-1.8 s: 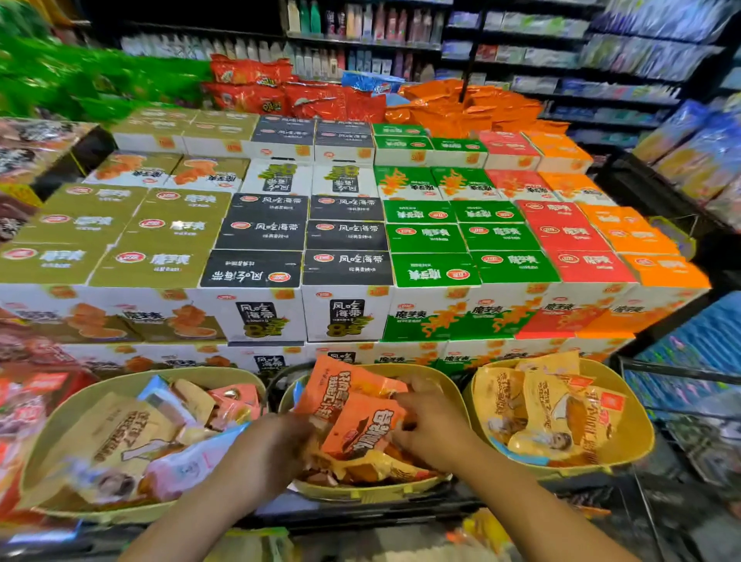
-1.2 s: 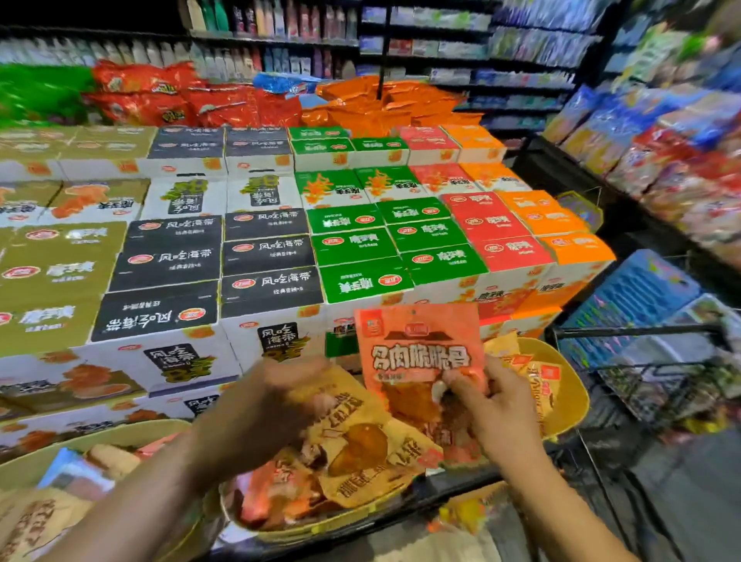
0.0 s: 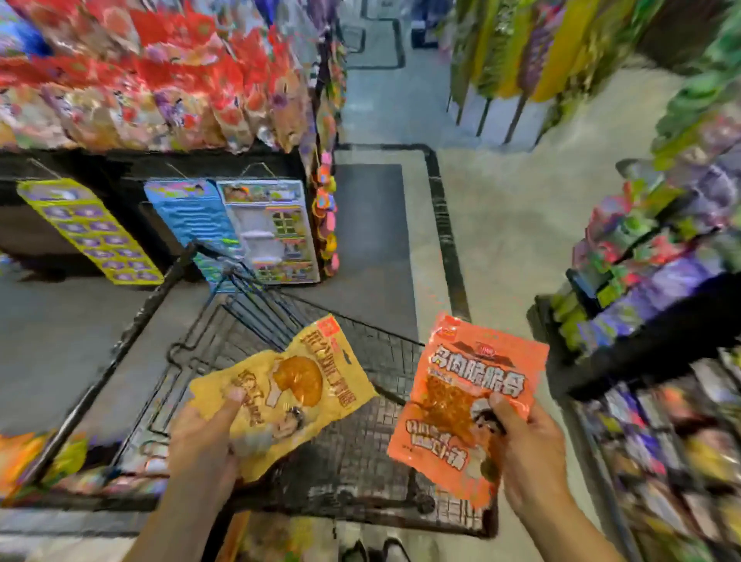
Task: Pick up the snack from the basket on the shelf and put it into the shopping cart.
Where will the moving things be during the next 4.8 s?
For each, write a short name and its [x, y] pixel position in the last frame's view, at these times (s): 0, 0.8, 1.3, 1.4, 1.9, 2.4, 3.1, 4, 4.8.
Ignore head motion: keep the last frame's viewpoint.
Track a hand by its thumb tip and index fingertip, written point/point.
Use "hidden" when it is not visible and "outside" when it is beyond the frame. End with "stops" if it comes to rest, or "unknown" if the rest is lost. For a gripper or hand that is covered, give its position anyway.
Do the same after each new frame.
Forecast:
orange snack packet: [465, 408] [512, 454] [429, 425] [418, 419] [420, 411] stops
yellow snack packet: [284, 394] [418, 471] [377, 471] [393, 469] [393, 469] [393, 469] hidden hidden hidden
left hand: [238, 389]/[234, 390] [401, 450]/[398, 450] [373, 443]/[371, 443] [351, 439]/[353, 429] [325, 464]/[330, 440] [319, 454]/[295, 417] unknown
right hand: [493, 394]/[487, 392] [517, 451]/[516, 445] [445, 415]/[446, 409] [430, 415]/[433, 410] [417, 419]/[416, 421] [384, 435]/[381, 399] outside outside outside/[104, 559]

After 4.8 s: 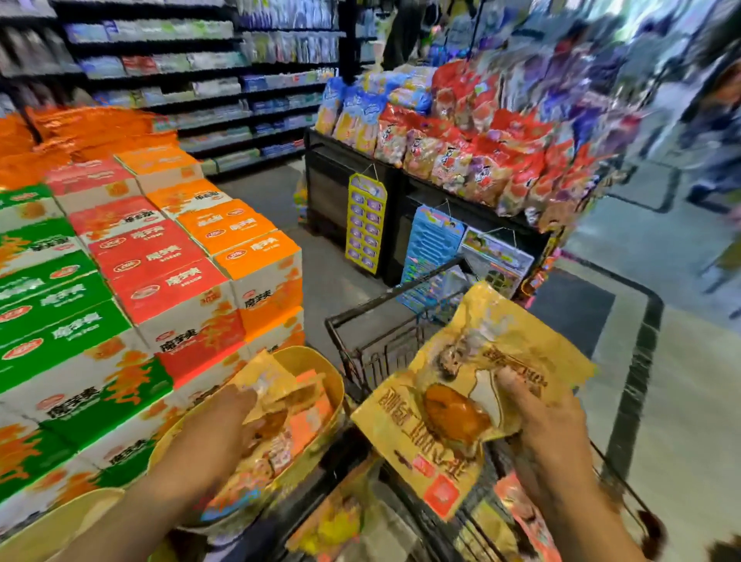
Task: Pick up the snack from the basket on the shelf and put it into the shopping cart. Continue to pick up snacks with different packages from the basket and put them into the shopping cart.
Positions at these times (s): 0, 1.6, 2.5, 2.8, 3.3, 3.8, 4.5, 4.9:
yellow snack packet: [264, 392] [526, 554] hidden hidden hidden hidden hidden hidden
yellow snack packet: [472, 394] hidden [506, 542] [505, 559] outside stops
yellow snack packet: hidden hidden hidden hidden [242, 421] [242, 421] [229, 435] [239, 427]
left hand: [262, 418]/[262, 404] [537, 554]/[530, 549] [479, 446]/[482, 442] [479, 458]/[484, 443] [461, 466]/[447, 426] outside/[199, 519] outside outside

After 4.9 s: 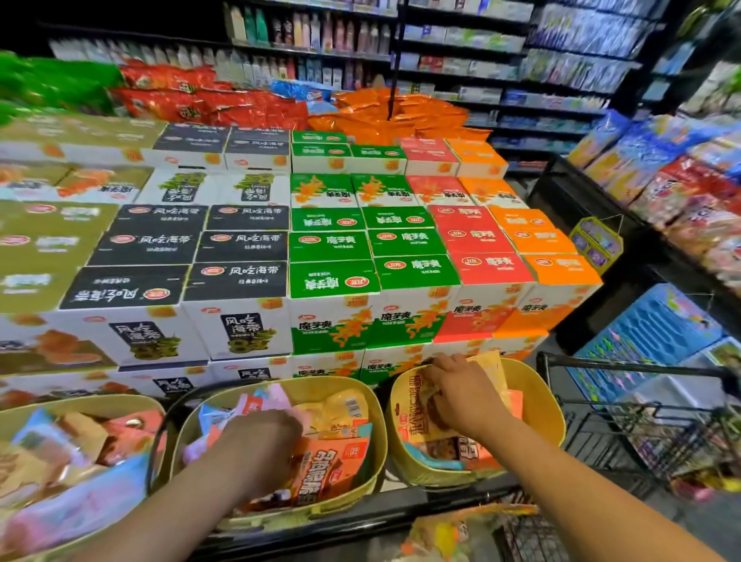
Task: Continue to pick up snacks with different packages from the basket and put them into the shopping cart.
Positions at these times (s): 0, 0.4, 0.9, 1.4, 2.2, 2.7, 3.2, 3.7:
orange snack packet: [272, 446] [267, 464] [302, 379] [575, 436] outside outside outside outside
yellow snack packet: [446, 400] [448, 404] [478, 404] outside outside outside outside outside
left hand: [284, 460]/[290, 426] [269, 483]/[288, 445] [275, 406]/[277, 397] [513, 420]/[512, 394] outside unknown
right hand: [446, 394]/[431, 378] [441, 404]/[437, 392] [492, 408]/[496, 386] outside outside unknown

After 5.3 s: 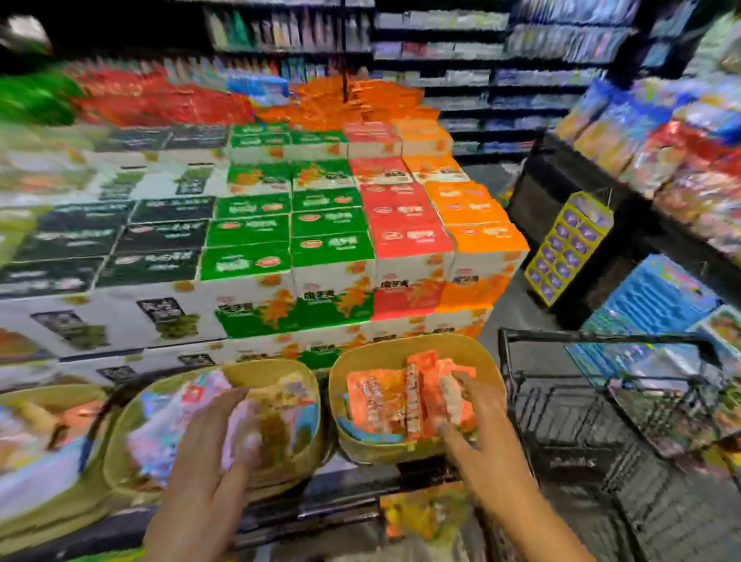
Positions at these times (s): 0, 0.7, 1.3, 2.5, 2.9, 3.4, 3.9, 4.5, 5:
pink and blue snack packet: [185, 423] [207, 422] [215, 430] [212, 435] [193, 406] [231, 372] [538, 407] hidden hidden
orange snack packet: [446, 392] [428, 393] [403, 389] [416, 395] [418, 389] [445, 370] outside hidden hidden
left hand: [254, 438]/[249, 395] [187, 431]/[185, 411] [198, 436]/[203, 415] [195, 446]/[205, 406] [176, 426]/[166, 392] [213, 381]/[219, 339] [530, 396]/[530, 358] unknown
right hand: [433, 418]/[448, 374] [407, 411]/[419, 403] [406, 405]/[411, 404] [426, 402]/[431, 400] [455, 377]/[450, 387] [505, 365]/[489, 375] outside unknown

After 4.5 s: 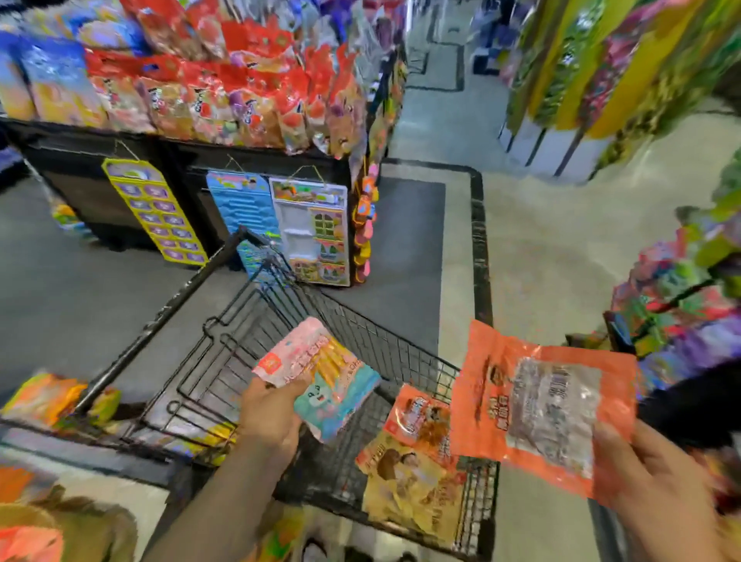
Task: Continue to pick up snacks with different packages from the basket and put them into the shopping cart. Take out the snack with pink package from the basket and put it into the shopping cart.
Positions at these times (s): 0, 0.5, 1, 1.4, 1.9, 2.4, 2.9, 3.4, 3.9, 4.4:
orange snack packet: hidden hidden [410, 365] [412, 387] [398, 404] stops

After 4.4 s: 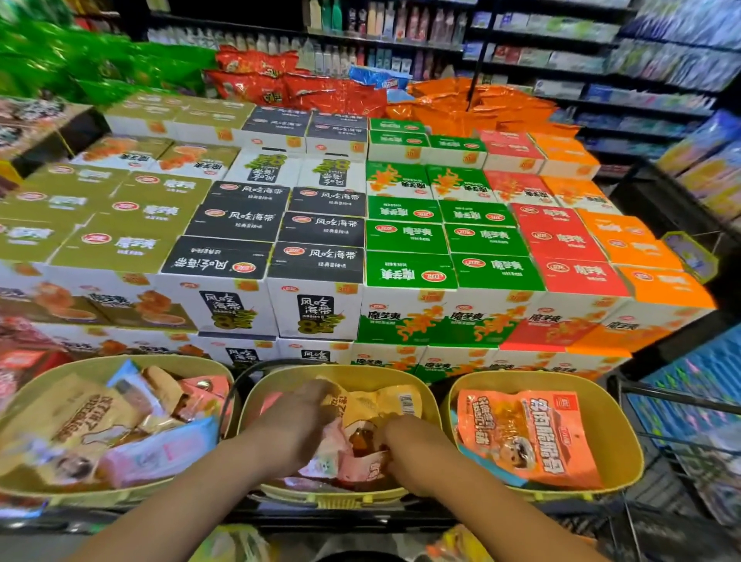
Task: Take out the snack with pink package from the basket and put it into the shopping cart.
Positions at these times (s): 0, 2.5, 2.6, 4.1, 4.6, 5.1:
pink and blue snack packet: [365, 461] outside outside outside stops
pink and blue snack packet: [322, 450] outside outside outside outside outside
yellow snack packet: [373, 408] outside outside outside outside outside
left hand: [320, 425]/[339, 406] outside outside outside outside outside
right hand: [397, 461]/[375, 445] outside outside outside outside outside

